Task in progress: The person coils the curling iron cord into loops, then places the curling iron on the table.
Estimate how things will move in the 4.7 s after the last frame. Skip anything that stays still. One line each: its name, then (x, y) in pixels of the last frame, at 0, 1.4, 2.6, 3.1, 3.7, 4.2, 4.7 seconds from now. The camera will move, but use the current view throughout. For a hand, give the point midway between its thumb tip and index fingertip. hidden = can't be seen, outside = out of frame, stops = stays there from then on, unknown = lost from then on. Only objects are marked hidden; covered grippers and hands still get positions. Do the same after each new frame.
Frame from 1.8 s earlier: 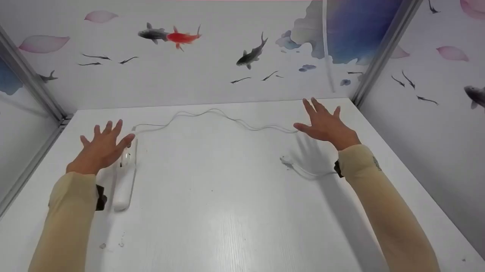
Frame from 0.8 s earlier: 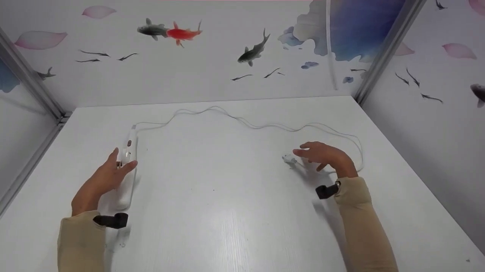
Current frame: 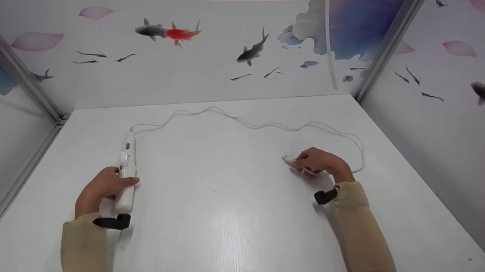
white curling iron: (127, 170) (137, 136) (175, 139) (178, 140) (185, 146) (193, 149) (199, 149)
white power cord with plug: (267, 125) (277, 122) (312, 126) (312, 126) (323, 124) stops
left hand: (134, 179) (144, 146) (178, 148) (181, 148) (188, 153) (193, 155) (198, 156)
right hand: (297, 167) (329, 147) (352, 151) (350, 143) (291, 134) (263, 142) (248, 154)

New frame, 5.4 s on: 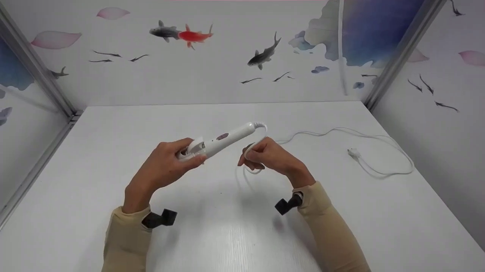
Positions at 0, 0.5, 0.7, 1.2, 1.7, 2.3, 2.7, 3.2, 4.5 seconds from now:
white curling iron: (208, 147) (216, 163) (217, 165) (221, 163) (219, 154) (214, 147) (216, 147) (219, 162) (220, 157)
white power cord with plug: (333, 129) (342, 127) (345, 126) (344, 126) (343, 128) (349, 127) (353, 128) (356, 128) (362, 132)
left hand: (206, 158) (210, 173) (213, 175) (216, 172) (213, 164) (213, 156) (214, 157) (216, 170) (217, 165)
right hand: (250, 162) (257, 154) (256, 152) (256, 149) (255, 149) (256, 155) (257, 155) (260, 159) (254, 145)

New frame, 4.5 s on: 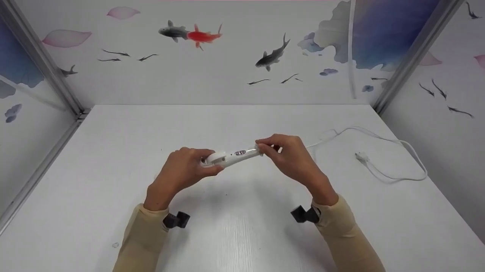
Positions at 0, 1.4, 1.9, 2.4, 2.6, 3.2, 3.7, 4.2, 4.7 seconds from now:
white curling iron: (227, 159) (229, 162) (234, 173) (235, 171) (233, 164) (227, 152) (225, 150) (227, 154) (235, 165)
white power cord with plug: (374, 136) (383, 140) (386, 140) stops
left hand: (223, 166) (224, 169) (228, 178) (229, 177) (226, 172) (222, 161) (222, 158) (221, 163) (228, 174)
right hand: (261, 147) (270, 159) (273, 158) (268, 151) (267, 147) (264, 150) (263, 156) (271, 156) (274, 156)

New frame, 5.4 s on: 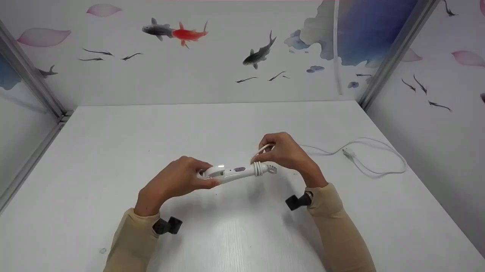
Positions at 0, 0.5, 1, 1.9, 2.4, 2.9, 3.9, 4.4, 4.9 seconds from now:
white curling iron: (226, 175) (221, 163) (215, 151) (212, 150) (221, 159) (227, 170) (219, 152) stops
white power cord with plug: (374, 140) (376, 146) (377, 149) (379, 176) (379, 201) (385, 204) (383, 214) (385, 215) (387, 216)
left hand: (221, 181) (217, 170) (212, 161) (212, 160) (220, 168) (224, 177) (217, 159) (214, 154) (218, 155)
right hand: (259, 158) (256, 147) (250, 152) (256, 151) (262, 147) (259, 148) (256, 145) (255, 146) (258, 155)

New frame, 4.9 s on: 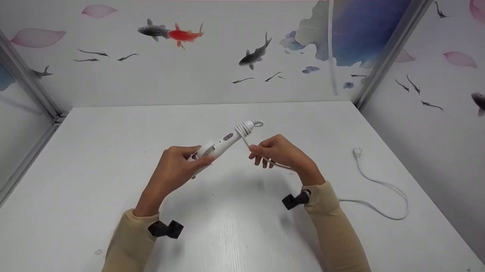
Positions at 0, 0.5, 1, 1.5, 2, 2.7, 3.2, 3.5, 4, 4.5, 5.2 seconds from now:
white curling iron: (215, 149) (222, 160) (226, 168) (230, 172) (229, 169) (221, 155) (217, 148) (210, 142) (215, 149) (227, 169) (229, 174)
white power cord with plug: (381, 214) (382, 215) (384, 216) (386, 217) (383, 216) (378, 216) (371, 216) (361, 213) (359, 213) (358, 212) (349, 204)
left hand: (214, 155) (220, 166) (221, 171) (225, 177) (224, 176) (218, 164) (214, 156) (210, 151) (213, 157) (223, 176) (225, 181)
right hand: (254, 155) (257, 153) (261, 152) (258, 155) (253, 152) (249, 147) (250, 146) (252, 150) (253, 154) (257, 154) (253, 152)

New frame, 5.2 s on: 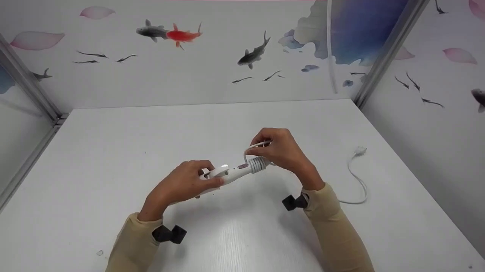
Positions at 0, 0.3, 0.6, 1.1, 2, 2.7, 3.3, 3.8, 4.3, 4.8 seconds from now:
white curling iron: (229, 174) (222, 160) (218, 153) (210, 145) (223, 157) (230, 174) (225, 164) (216, 155) (204, 144) (215, 149)
white power cord with plug: (349, 202) (346, 199) (345, 198) (339, 194) (341, 192) (336, 183) (324, 170) (326, 179) (293, 171) (254, 145)
left hand: (225, 180) (220, 167) (216, 160) (212, 152) (222, 166) (228, 180) (222, 171) (214, 161) (203, 149) (215, 156)

